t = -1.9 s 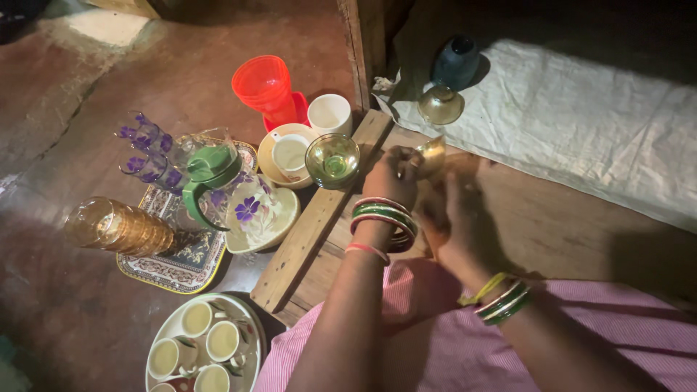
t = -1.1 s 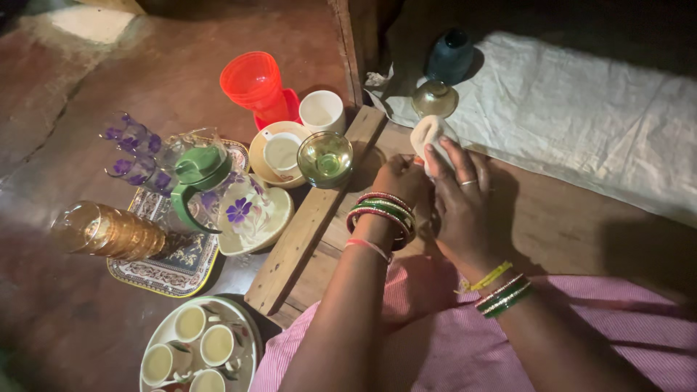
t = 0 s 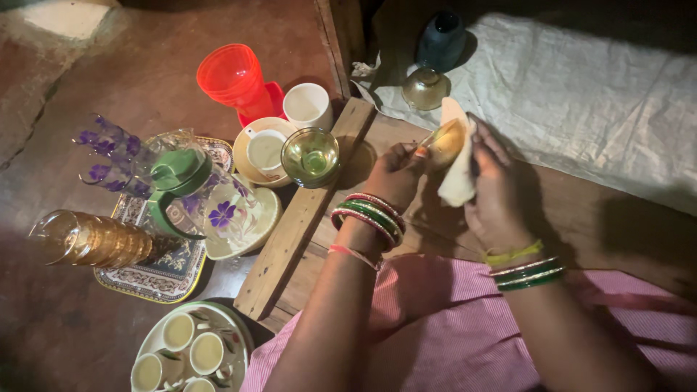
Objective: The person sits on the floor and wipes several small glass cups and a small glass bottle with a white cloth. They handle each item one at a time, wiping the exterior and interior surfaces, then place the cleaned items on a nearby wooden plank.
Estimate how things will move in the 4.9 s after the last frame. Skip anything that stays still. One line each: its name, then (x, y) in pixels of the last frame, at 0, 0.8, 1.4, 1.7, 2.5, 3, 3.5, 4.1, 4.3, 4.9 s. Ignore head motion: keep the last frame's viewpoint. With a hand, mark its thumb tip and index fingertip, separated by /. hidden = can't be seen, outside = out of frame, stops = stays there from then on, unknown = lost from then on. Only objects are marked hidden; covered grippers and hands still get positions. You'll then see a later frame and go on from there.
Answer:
small amber glass bowl: (442, 144) (422, 145) (444, 140) (426, 135) (415, 107) (453, 126) (416, 145) (407, 140) (411, 133) (416, 133)
white wiping cloth: (460, 158) (430, 107) (465, 152) (430, 100) (440, 125) (469, 151) (468, 163) (437, 222) (440, 219) (436, 208)
left hand: (423, 154)/(426, 154) (425, 143)/(433, 151) (424, 157)/(439, 142) (430, 147)/(442, 149) (400, 128)/(419, 126) (416, 143)/(435, 143) (391, 123)/(416, 133) (386, 115)/(401, 107) (392, 107)/(404, 111) (404, 113)/(406, 145)
right hand: (479, 136)/(473, 119) (439, 151)/(441, 112) (487, 127)/(477, 109) (445, 146)/(443, 107) (433, 157)/(450, 120) (475, 136)/(471, 110) (478, 148)/(457, 130) (417, 176)/(407, 163) (425, 170)/(411, 147) (429, 172)/(419, 161)

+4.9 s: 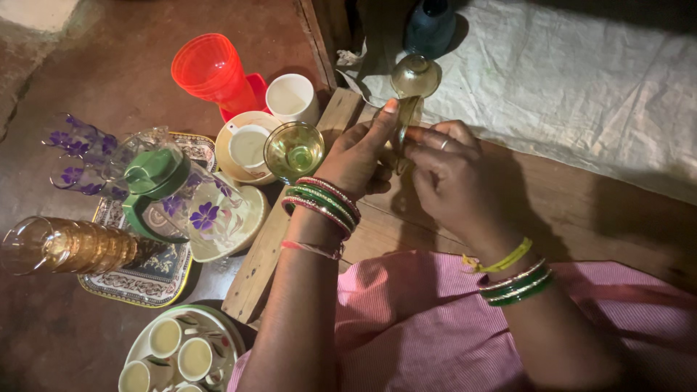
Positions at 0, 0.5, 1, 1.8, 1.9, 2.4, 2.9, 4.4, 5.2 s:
small amber glass bowl: (406, 126) (400, 125) (377, 131) (397, 140) (398, 141) (400, 140) (409, 130) (413, 70) (414, 72)
left hand: (391, 106)/(396, 140) (386, 100)/(388, 139) (376, 110)/(358, 123) (397, 127)/(369, 126) (394, 123)/(374, 122) (360, 112)/(371, 114) (351, 99)/(384, 107) (358, 57)/(393, 57) (365, 59)/(396, 61)
right hand: (421, 168)/(410, 157) (421, 165)/(406, 146) (420, 190)/(422, 177) (422, 149)/(418, 117) (426, 149)/(423, 115) (428, 154)/(426, 122) (436, 147)/(439, 112) (428, 95)/(429, 51) (427, 91)/(421, 61)

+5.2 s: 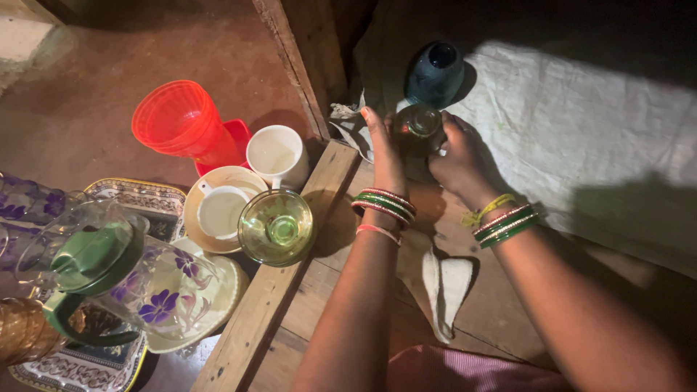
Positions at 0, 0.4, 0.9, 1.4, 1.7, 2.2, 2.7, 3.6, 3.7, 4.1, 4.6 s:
small amber glass bowl: (276, 226) (276, 226) (276, 226) (276, 226) (276, 226) (282, 209) (270, 221) (264, 220) (261, 214) (321, 203) (375, 201)
left hand: (362, 114)/(396, 111) (365, 112)/(394, 110) (418, 125)/(403, 128) (409, 223)/(386, 169) (366, 247)/(324, 194) (305, 212)/(252, 207) (304, 206)/(247, 207) (290, 207)/(253, 202) (288, 204)/(246, 195) (355, 237)/(339, 193) (391, 229)/(376, 220)
right hand: (432, 152)/(425, 118) (436, 165)/(438, 117) (429, 199)/(442, 154) (422, 250)/(412, 185) (370, 226)/(354, 187) (316, 254)/(317, 206) (289, 277)/(290, 220) (287, 275)/(275, 220) (287, 287)/(276, 219) (367, 235)/(362, 172) (409, 299)/(435, 195)

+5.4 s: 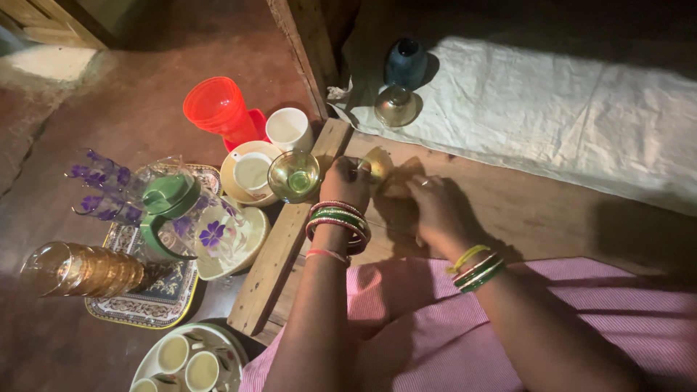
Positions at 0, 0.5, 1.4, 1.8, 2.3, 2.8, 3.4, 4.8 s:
small amber glass bowl: (372, 168) (384, 169) (396, 163) (387, 157) (389, 150) (405, 154) (384, 158) (388, 158)
white wiping cloth: (405, 196) (384, 146) (401, 136) (412, 156) (413, 145) (429, 189) (413, 171) (395, 179)
left hand: (368, 165)/(359, 169) (387, 174)/(392, 162) (393, 170)/(397, 157) (379, 162)/(384, 158) (381, 162)/(385, 153) (376, 158)/(386, 153) (364, 146)/(386, 146) (368, 131)/(386, 157)
right hand: (420, 223)/(405, 180) (395, 177)/(394, 142) (409, 156)/(409, 123) (412, 173)/(420, 140) (411, 168)/(423, 137) (441, 163)/(425, 163) (423, 165)/(423, 132) (404, 190)/(391, 174)

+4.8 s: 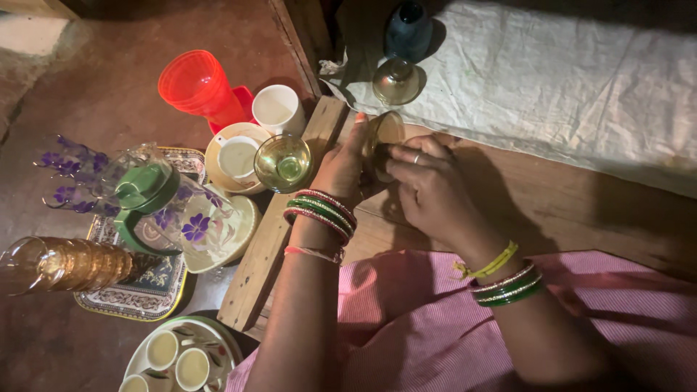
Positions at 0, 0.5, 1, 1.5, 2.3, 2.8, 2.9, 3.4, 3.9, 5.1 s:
small amber glass bowl: (382, 142) (382, 144) (378, 143) (374, 144) (364, 136) (372, 145) (374, 144) (356, 143) (374, 135) (374, 135)
white wiping cloth: (390, 169) (400, 202) hidden hidden (396, 205) (400, 205) (401, 205) (405, 205) (401, 203) (392, 173)
left hand: (359, 111)/(381, 140) (372, 117)/(384, 146) (370, 116)/(383, 146) (366, 116)/(372, 142) (358, 113)/(361, 142) (367, 119)/(374, 146) (369, 117)/(377, 143) (357, 115)/(353, 139) (393, 132)/(353, 123) (353, 110)/(377, 139)
right hand: (400, 178)/(386, 161) (388, 181)/(379, 163) (405, 171)/(390, 159) (401, 177)/(390, 167) (389, 188)/(380, 168) (403, 171)/(385, 145) (402, 175)/(386, 151) (399, 187)/(383, 169) (400, 164)/(390, 159) (380, 173)/(391, 154)

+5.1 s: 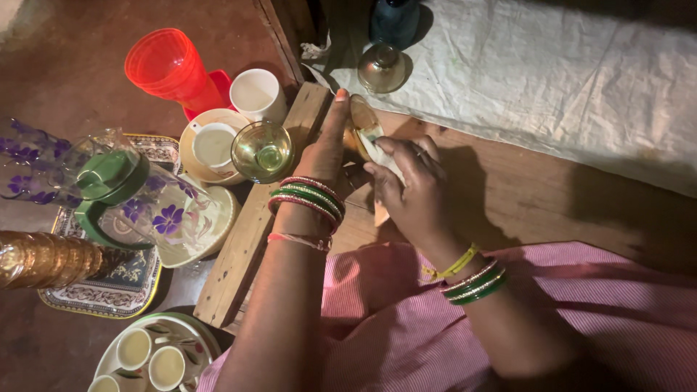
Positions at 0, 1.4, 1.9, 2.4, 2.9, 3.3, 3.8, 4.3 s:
small amber glass bowl: (363, 125) (350, 133) (367, 133) (372, 131) (352, 125) (352, 123) (367, 135) (389, 126)
white wiping cloth: (381, 166) (388, 191) (386, 189) (379, 187) (406, 175) (389, 131) (399, 112) (416, 150)
left hand: (340, 97)/(365, 129) (368, 114)/(353, 144) (380, 118)/(370, 142) (392, 118)/(379, 150) (362, 102)/(355, 133) (352, 95)/(353, 108) (382, 109)/(373, 118) (387, 105)/(388, 118)
right hand: (369, 165)/(380, 145) (383, 185)/(374, 163) (382, 175)/(374, 151) (389, 169)/(386, 167) (412, 170)/(390, 150) (391, 158)/(402, 122) (397, 149)/(409, 109) (432, 127)/(431, 100)

